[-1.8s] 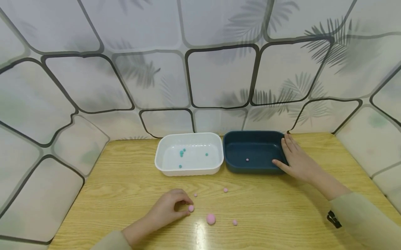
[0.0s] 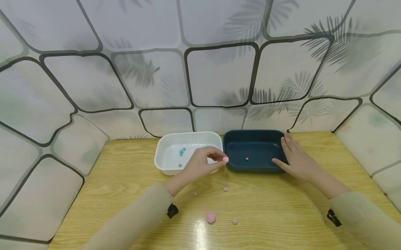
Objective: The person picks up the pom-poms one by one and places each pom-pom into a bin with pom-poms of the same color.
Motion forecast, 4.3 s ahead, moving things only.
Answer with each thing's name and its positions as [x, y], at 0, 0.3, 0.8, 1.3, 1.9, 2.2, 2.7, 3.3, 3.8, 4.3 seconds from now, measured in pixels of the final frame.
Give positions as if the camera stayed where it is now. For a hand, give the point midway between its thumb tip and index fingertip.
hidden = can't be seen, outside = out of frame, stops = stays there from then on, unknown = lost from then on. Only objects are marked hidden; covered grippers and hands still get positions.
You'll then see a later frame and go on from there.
medium pink pom-pom: [226, 159] [230, 149] [235, 141] [237, 142] [230, 160] stops
left hand: [227, 160] [231, 150] [236, 142] [238, 142] [236, 142] [233, 144] [222, 148] [202, 159] [193, 176] [194, 185]

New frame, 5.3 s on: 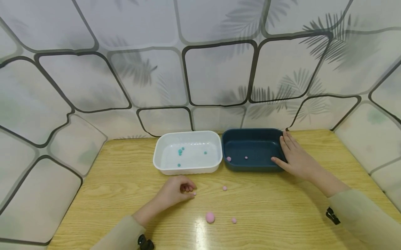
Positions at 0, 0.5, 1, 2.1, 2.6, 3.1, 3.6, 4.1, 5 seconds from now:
small pink pom-pom: [195, 193] [195, 193] [199, 188] [226, 158] [232, 143] [234, 140] [235, 143] [245, 148] [245, 148]
left hand: [195, 193] [196, 193] [200, 189] [227, 158] [233, 143] [235, 140] [235, 140] [234, 140] [230, 155]

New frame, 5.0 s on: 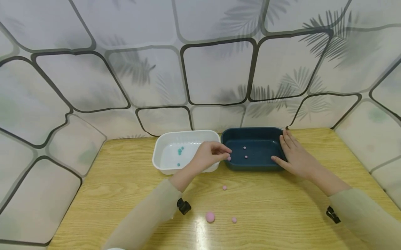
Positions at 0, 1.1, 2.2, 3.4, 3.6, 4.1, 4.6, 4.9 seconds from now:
small pink pom-pom: [225, 187] [225, 187] [225, 187] [229, 184] [232, 182] [236, 168] [237, 150] [236, 143]
left hand: [230, 154] [224, 181] [226, 186] [231, 184] [234, 182] [237, 168] [238, 150] [237, 143]

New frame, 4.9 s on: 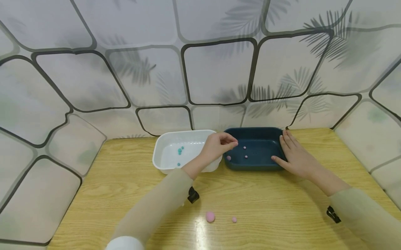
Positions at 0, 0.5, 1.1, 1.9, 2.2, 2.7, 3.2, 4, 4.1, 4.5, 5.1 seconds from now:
small pink pom-pom: [236, 143] [235, 138] [236, 139] [239, 164] stops
left hand: [237, 143] [236, 138] [235, 137] [234, 142] [232, 148] [225, 161] [221, 178] [214, 200] [213, 203] [212, 212] [212, 217]

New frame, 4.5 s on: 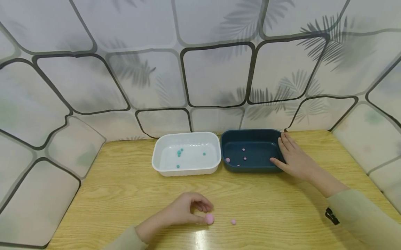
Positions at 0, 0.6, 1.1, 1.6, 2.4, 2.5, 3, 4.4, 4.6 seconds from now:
large pink pom-pom: [209, 219] [209, 219] [210, 216] [215, 209] [228, 180] [228, 173] [231, 150] [232, 139] [237, 154]
left hand: [211, 214] [212, 219] [213, 216] [218, 209] [230, 179] [230, 173] [232, 149] [233, 137] [232, 138]

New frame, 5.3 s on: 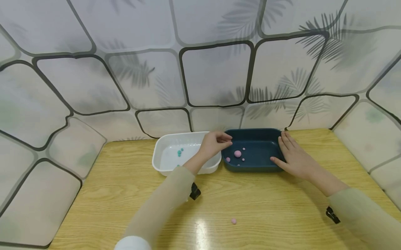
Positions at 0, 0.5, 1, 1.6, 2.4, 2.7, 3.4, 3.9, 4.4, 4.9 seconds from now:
left hand: [231, 141] [233, 152] [232, 165] [233, 183] [235, 206] [235, 214] [237, 220] stops

